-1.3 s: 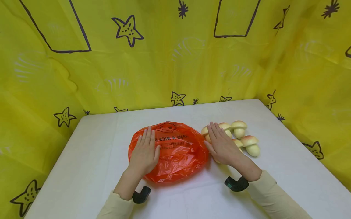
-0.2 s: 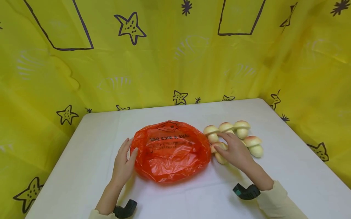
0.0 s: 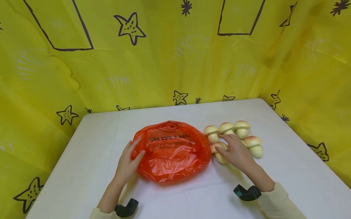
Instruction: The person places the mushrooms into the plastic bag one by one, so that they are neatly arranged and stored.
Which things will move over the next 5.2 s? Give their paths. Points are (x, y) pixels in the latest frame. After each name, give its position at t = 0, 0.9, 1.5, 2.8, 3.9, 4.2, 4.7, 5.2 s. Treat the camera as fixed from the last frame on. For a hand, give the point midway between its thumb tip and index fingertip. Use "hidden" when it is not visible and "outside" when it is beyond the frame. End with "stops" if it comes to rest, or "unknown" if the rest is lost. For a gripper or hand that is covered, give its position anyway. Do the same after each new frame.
cream toy mushroom with reddish cap: (220, 153) (219, 152) (218, 151) (221, 145) (209, 138) (204, 136) (193, 136) (178, 135)
right hand: (220, 142) (221, 148) (218, 148) (220, 141) (208, 133) (204, 132) (192, 133) (177, 130)

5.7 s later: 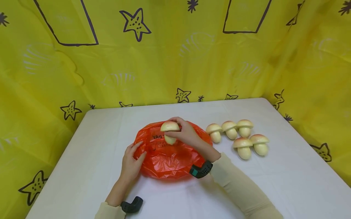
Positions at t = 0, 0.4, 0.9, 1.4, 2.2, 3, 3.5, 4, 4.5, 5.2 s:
cream toy mushroom with reddish cap: (170, 132) (164, 132) (159, 136) (158, 138) stops
right hand: (169, 127) (163, 127) (158, 131) (156, 134) (156, 136) (156, 135) (160, 133) (163, 133) (171, 133) (188, 131)

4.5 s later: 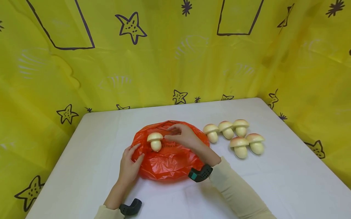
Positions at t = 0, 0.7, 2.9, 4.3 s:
right hand: (168, 134) (185, 131) (236, 126) (246, 134)

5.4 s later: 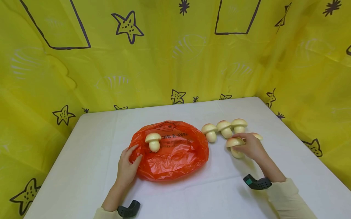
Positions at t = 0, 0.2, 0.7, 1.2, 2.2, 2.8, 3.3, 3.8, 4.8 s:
cream toy mushroom with reddish cap: (236, 147) (235, 147) (233, 148) (233, 148) (229, 145) (221, 140) (213, 137) (206, 136) (190, 136)
right hand: (236, 143) (235, 143) (232, 143) (232, 143) (228, 138) (221, 133) (213, 131) (206, 130) (190, 131)

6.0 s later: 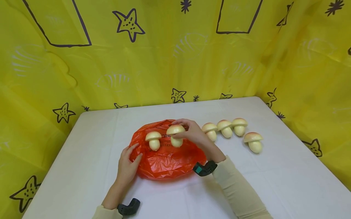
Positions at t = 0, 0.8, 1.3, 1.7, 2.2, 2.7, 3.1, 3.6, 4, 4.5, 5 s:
cream toy mushroom with reddish cap: (176, 136) (172, 139) stops
right hand: (175, 130) (170, 134) (169, 135) (169, 134) (169, 134) (168, 133) (169, 133) (176, 128) (185, 126) (197, 125) (210, 124)

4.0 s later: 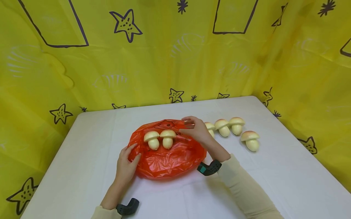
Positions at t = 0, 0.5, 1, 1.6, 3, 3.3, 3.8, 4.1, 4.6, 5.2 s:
right hand: (183, 125) (195, 125) (207, 123) (220, 119) (248, 120) (251, 121) (259, 125) (261, 129) (255, 136) (248, 136)

